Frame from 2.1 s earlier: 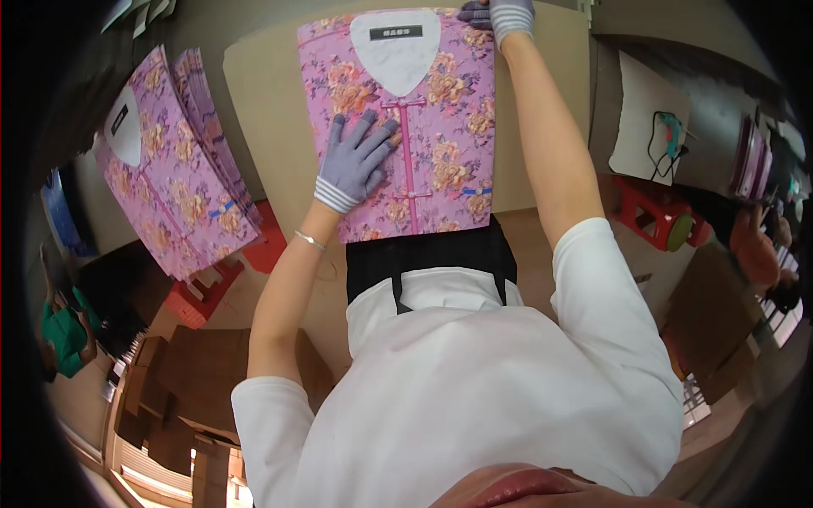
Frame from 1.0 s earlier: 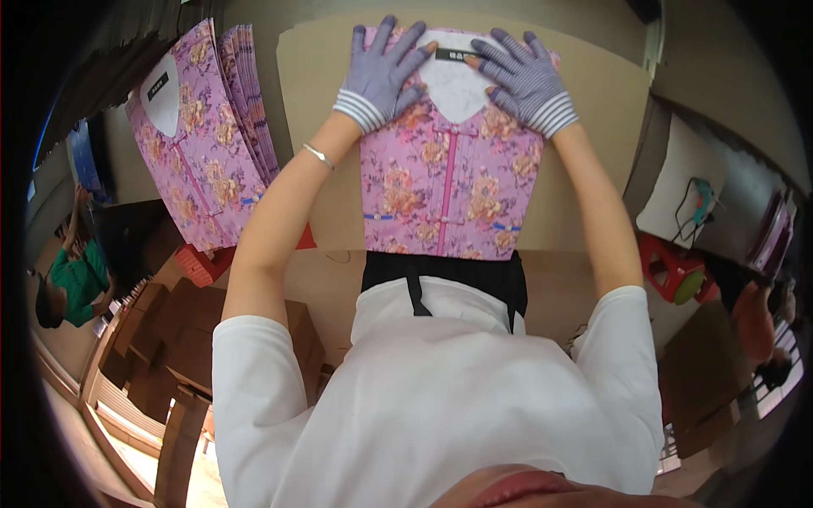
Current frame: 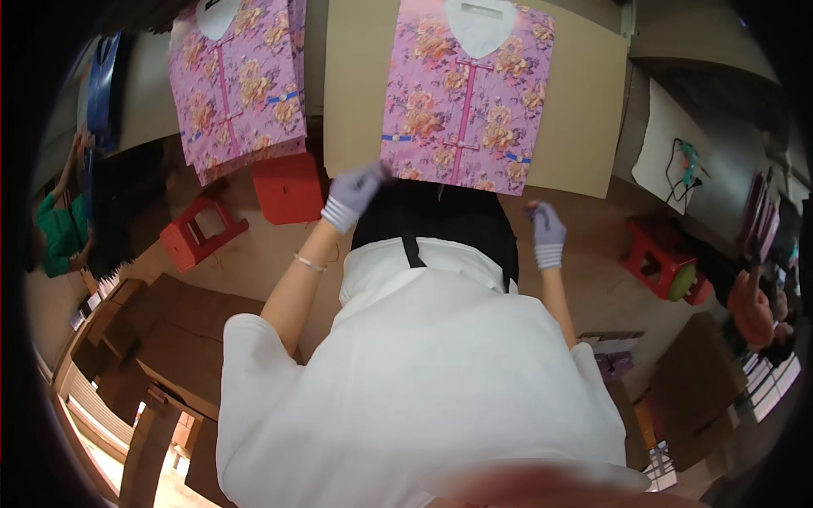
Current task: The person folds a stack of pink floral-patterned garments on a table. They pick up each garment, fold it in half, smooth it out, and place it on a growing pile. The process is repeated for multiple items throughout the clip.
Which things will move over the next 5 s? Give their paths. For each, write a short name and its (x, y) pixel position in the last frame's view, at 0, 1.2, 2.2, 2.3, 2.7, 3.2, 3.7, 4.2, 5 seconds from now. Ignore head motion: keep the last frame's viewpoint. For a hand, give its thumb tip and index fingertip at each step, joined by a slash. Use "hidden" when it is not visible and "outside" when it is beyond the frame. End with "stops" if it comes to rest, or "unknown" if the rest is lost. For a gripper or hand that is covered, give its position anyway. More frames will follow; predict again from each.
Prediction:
pink floral paper garment: (578, 102) (471, 83) (490, 88) (480, 95) (474, 94) (466, 97) (468, 94) (471, 105) (473, 82)
left hand: (376, 176)/(386, 172) (405, 136)/(402, 112) (439, 71)/(436, 45) (471, 85)/(468, 53) (400, 79)/(383, 43) (365, 73)/(365, 55) (447, 35)/(429, 1) (460, 96)/(458, 63) (459, 113)/(461, 77)
right hand: (528, 215)/(527, 204) (600, 124)/(618, 126) (562, 100)/(567, 79) (501, 95)/(509, 73) (583, 101)/(573, 77) (578, 121)/(593, 93) (598, 91)/(608, 74) (474, 123)/(482, 119) (468, 139)/(481, 121)

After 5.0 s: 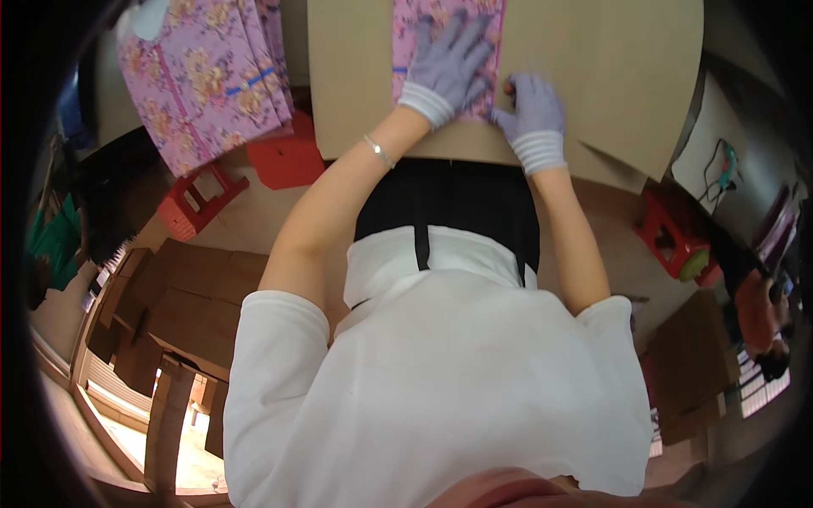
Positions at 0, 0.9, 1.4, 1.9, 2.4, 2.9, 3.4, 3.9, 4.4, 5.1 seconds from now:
pink floral paper garment: (498, 38) (495, 22) (504, 26) (507, 26) (498, 24) (500, 36) (501, 29) (499, 14) (502, 26) (493, 63)
left hand: (484, 82)/(488, 38) (457, 151)/(480, 109) (460, 22)/outside (457, 22)/outside (458, 29)/outside (466, 37)/(491, 8) (464, 35)/(490, 14) (453, 45)/(480, 23) (454, 32)/(488, 12) (449, 94)/(481, 67)
right hand: (492, 113)/(509, 93) (484, 115)/(505, 96) (694, 115)/(704, 106) (530, 6)/outside (512, 23)/outside (515, 21)/outside (514, 20)/outside outside (506, 126)/(501, 92) (573, 50)/(560, 54)

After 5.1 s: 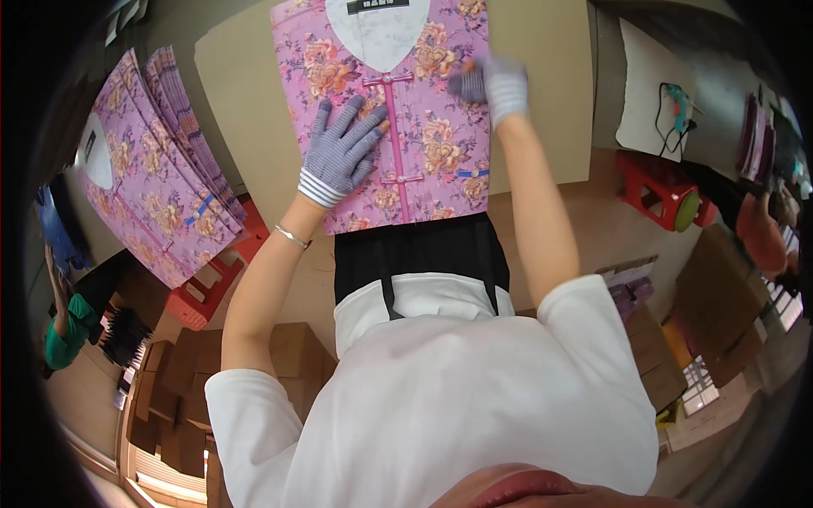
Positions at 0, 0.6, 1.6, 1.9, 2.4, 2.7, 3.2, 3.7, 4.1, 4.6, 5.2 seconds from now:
pink floral paper garment: (393, 114) (394, 109) (389, 111) (387, 104) (390, 104) (395, 113) (392, 106) (183, 134) (149, 193) stops
pink floral paper garment: (553, 83) (553, 83) (553, 83) (553, 83) (553, 83) (553, 83) (553, 83) (553, 83) (553, 83) (439, 99) (410, 109)
left hand: (367, 156)/(385, 122) (368, 156)/(385, 124) (368, 158)/(384, 130) (369, 157)/(385, 124) (344, 42)/outside (368, 102)/(373, 53) (300, 192)/(293, 179) (196, 219)/(178, 211) (200, 194)/(176, 181) (284, 157)/(245, 140) (322, 146)/(303, 112)
right hand: (473, 62)/(462, 72) outside outside (434, 32)/(427, 2) (417, 15)/outside (424, 89)/(396, 58) (508, 180)/(507, 166) (349, 196)/(335, 169) (575, 71)/(595, 66) (653, 171)/(664, 156) (534, 131)/(545, 86)

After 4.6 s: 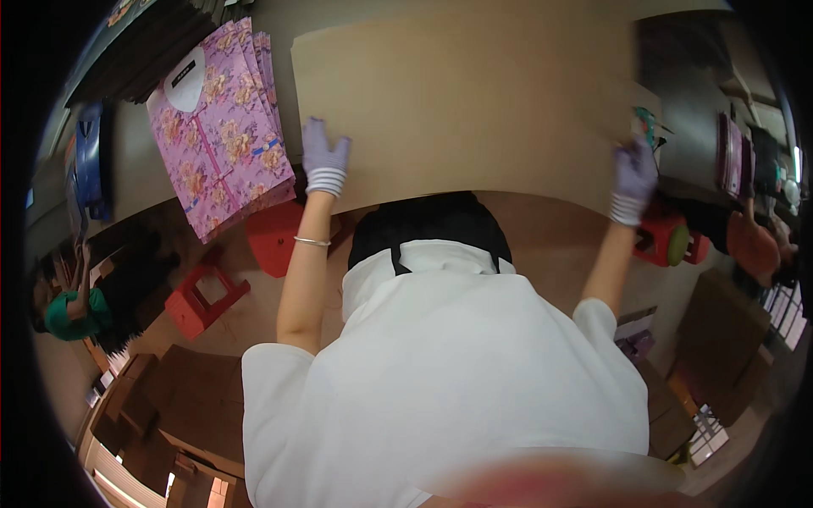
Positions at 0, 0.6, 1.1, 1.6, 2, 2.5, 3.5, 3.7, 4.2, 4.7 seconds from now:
pink floral paper garment: (470, 102) (453, 97) (449, 97) (447, 98) (444, 109) (442, 115) (438, 129) (435, 105) (430, 75) (426, 88)
left hand: (345, 138)/(318, 118) (395, 110)/(389, 85) (382, 116)/(361, 85) (387, 114)/(373, 90) (345, 95)/(331, 80) (421, 103)/(410, 73) (429, 142)/(425, 113) (426, 137)/(424, 108) (404, 45)/(405, 16) (426, 105)/(433, 70)
right hand: (619, 146)/(625, 135) (531, 119)/(536, 92) (545, 102)/(531, 89) (533, 116)/(526, 105) (571, 119)/(574, 109) (433, 147)/(439, 138) (442, 139)/(449, 132) (443, 151)/(451, 132) (440, 170)/(449, 149) (446, 163)/(454, 143)

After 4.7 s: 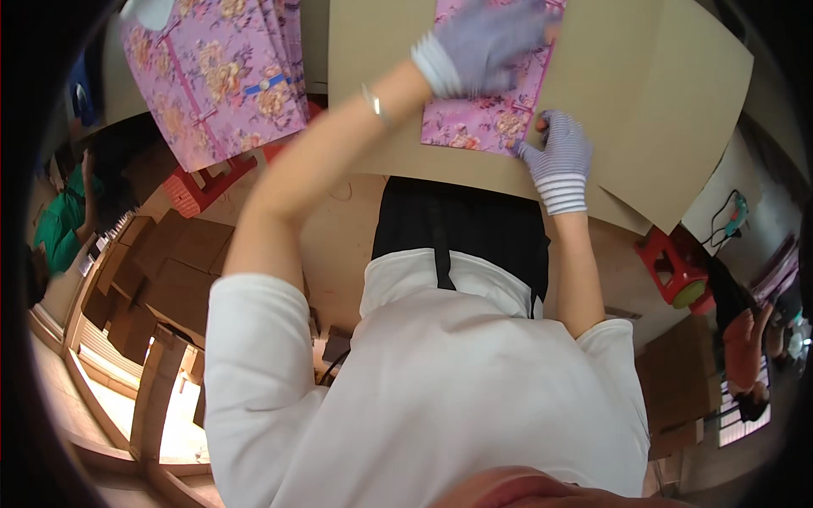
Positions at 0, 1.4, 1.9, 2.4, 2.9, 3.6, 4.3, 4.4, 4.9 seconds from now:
pink floral paper garment: (544, 61) (557, 63) (557, 50) (561, 56) (557, 56) (556, 81) (554, 78) (552, 75) (549, 59)
left hand: (527, 69)/(559, 27) (510, 142)/(520, 111) (455, 102)/(475, 104) outside (491, 25)/outside (498, 56)/(502, 13) (513, 74)/(526, 37) (510, 72)/(530, 40) (508, 78)/(528, 48)
right hand: (518, 145)/(540, 126) (545, 124)/(559, 118) (532, 128)/(547, 123) (539, 146)/(551, 140) (536, 142)/(547, 138) (623, 91)/(641, 68) (574, 68)/(607, 46) (570, 69)/(602, 42) (558, 26)/outside

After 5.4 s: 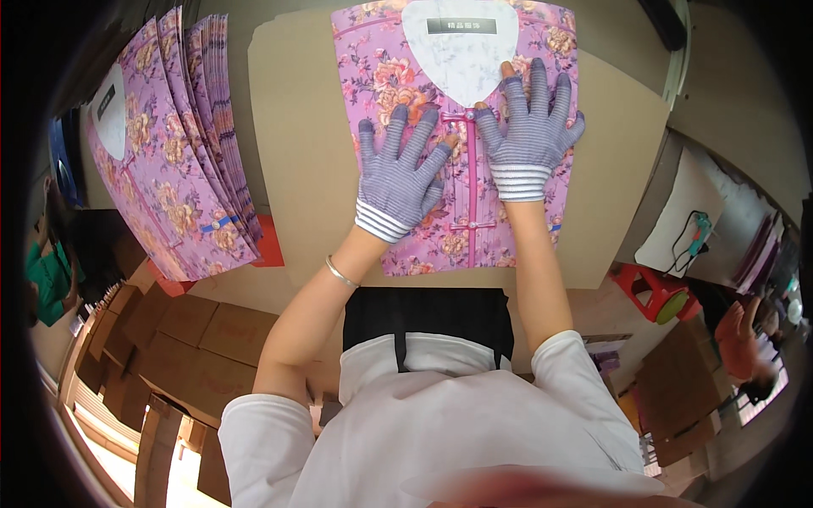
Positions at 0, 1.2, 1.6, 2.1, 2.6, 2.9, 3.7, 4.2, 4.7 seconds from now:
pink floral paper garment: (470, 146) (467, 157) (471, 158) (460, 170) (453, 196) (452, 191) (471, 191) (467, 190) (463, 181)
left hand: (433, 178)/(448, 142) (437, 181)/(459, 146) (429, 187)/(456, 149) (430, 174)/(462, 144) (414, 228)/(442, 201) (413, 230)/(441, 197) (415, 304)/(428, 266) (382, 223)/(397, 208) (345, 241)/(361, 228)
right hand: (480, 108)/(506, 71) (500, 200)/(502, 159) (500, 16)/outside (480, 302)/(480, 281) (552, 155)/(536, 160) (562, 58)/(550, 56) (499, 296)/(491, 293) unknown

